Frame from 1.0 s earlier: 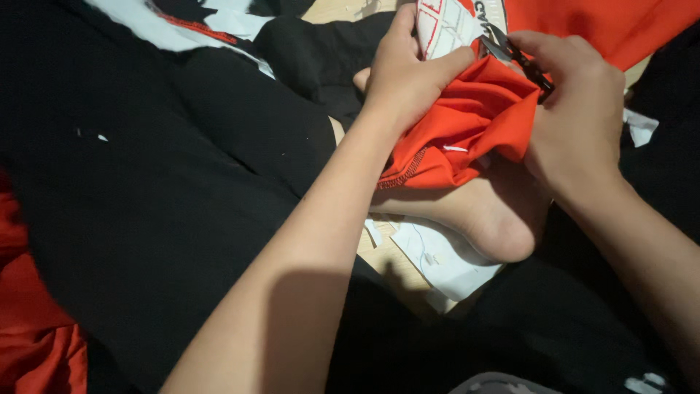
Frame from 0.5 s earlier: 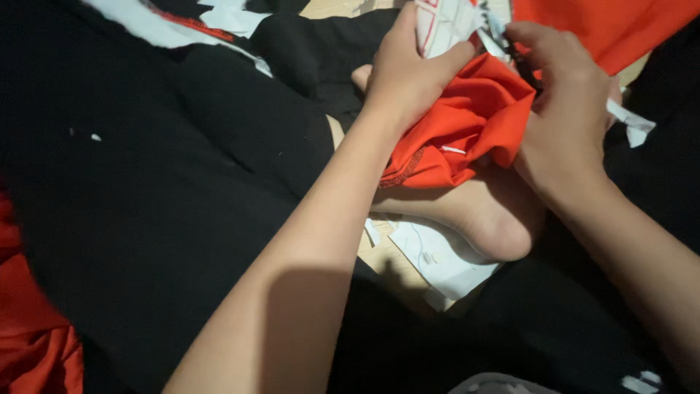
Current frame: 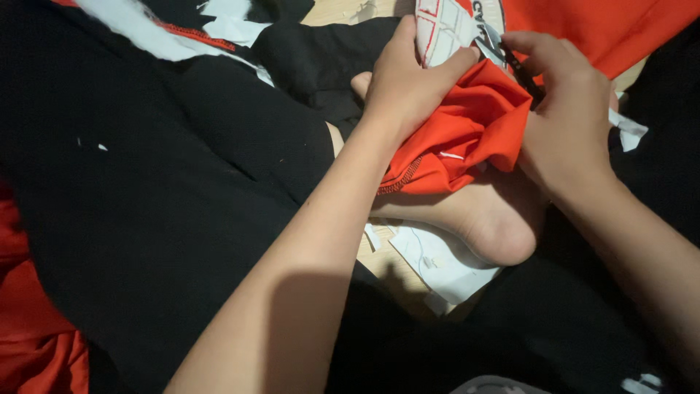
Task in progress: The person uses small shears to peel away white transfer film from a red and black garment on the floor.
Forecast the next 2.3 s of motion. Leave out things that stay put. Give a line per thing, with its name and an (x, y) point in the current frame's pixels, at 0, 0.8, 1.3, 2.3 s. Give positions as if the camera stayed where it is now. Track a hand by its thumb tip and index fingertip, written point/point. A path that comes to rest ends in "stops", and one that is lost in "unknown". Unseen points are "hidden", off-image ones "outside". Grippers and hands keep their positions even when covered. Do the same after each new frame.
small black shears: (511, 60) (513, 64) (504, 65) (494, 45)
left hand: (473, 51)/(446, 37) (467, 51)/(444, 2) (460, 58)/(444, 0) (468, 48)/(461, 17)
right hand: (492, 89)/(499, 39) (496, 77)/(500, 39) (492, 84)/(498, 38) (490, 70)/(488, 38)

